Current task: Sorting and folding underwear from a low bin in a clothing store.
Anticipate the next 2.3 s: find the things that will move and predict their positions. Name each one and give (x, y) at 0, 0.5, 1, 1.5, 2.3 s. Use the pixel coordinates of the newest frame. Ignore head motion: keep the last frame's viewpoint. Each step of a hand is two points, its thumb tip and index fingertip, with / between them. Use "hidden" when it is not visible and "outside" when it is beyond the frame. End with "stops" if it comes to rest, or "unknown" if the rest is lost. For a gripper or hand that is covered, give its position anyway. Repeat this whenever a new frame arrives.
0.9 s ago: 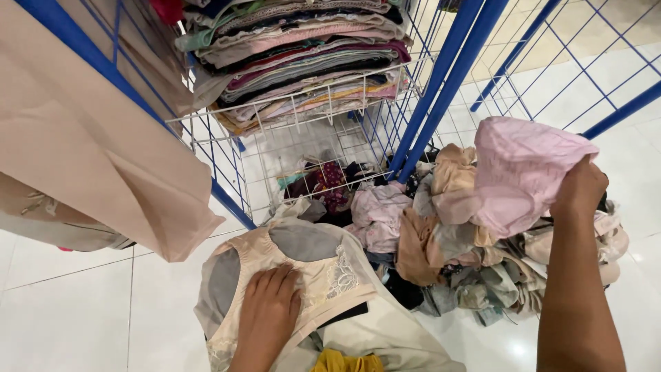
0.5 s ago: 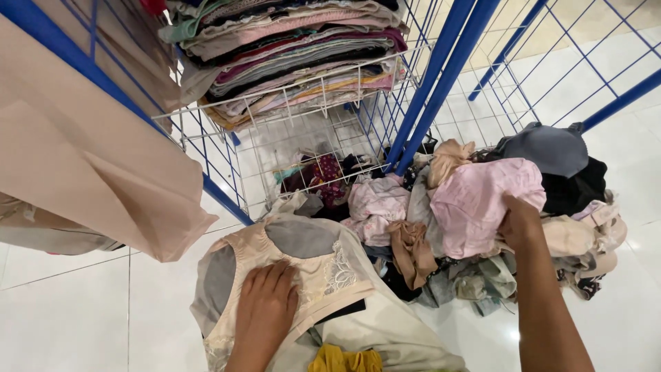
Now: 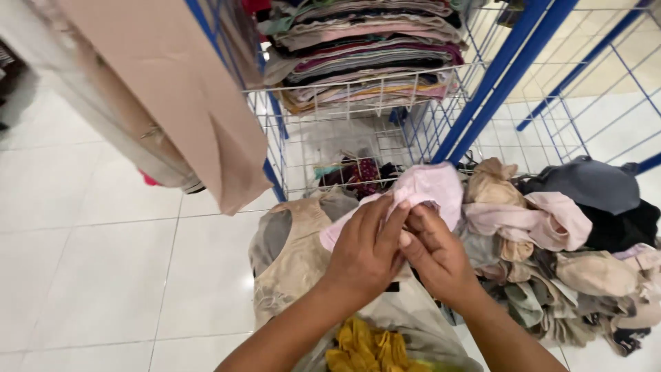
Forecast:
light pink patterned underwear: (421, 193) (344, 276) (314, 223) (316, 261) (321, 220)
stack of beige lace, grey and black underwear: (299, 253) (299, 253) (299, 253) (307, 249) (320, 242)
left hand: (406, 244)/(403, 204) (331, 247)/(338, 220) (270, 295)/(281, 267) (281, 338)/(279, 308) (230, 271)/(246, 241)
right hand: (409, 229)/(404, 205) (391, 231)/(386, 216) (400, 235)/(380, 221) (408, 287)/(381, 265) (403, 207)/(383, 191)

